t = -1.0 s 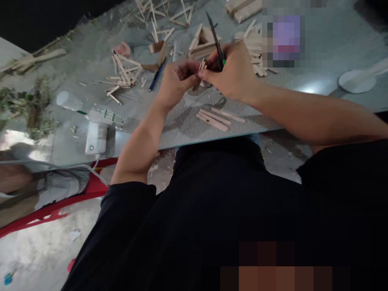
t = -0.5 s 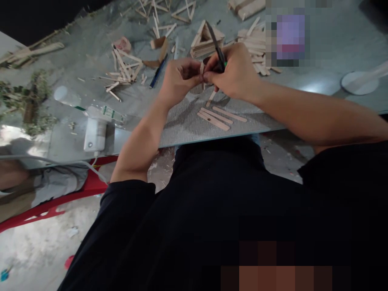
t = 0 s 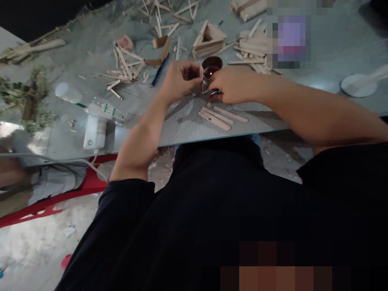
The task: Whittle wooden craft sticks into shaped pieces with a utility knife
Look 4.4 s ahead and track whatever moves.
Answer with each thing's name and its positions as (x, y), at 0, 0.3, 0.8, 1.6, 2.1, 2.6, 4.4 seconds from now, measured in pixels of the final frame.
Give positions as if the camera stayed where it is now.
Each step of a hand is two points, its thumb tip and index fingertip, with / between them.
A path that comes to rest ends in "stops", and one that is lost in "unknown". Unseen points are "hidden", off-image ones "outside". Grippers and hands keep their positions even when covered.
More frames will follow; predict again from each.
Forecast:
green and black utility knife: (216, 92) (217, 86) (227, 54) (223, 60) (222, 58) (221, 57) (222, 65)
short wooden stick piece: (201, 76) (201, 75) (205, 74) (208, 78) (208, 79) (208, 80) (181, 82)
short wooden stick piece: (210, 102) (213, 91) (220, 70) (210, 75) (210, 75) (210, 75) hidden
left hand: (205, 80)/(202, 78) (206, 82)/(202, 76) (210, 78)/(206, 76) (214, 81)/(209, 79) (214, 83)/(207, 79) (215, 85)/(207, 80) (189, 84)/(182, 81)
right hand: (211, 96)/(215, 93) (217, 93)/(212, 90) (214, 80)/(211, 76) (205, 82)/(213, 78) (204, 82)/(213, 78) (203, 81)/(213, 78) (210, 86)/(213, 83)

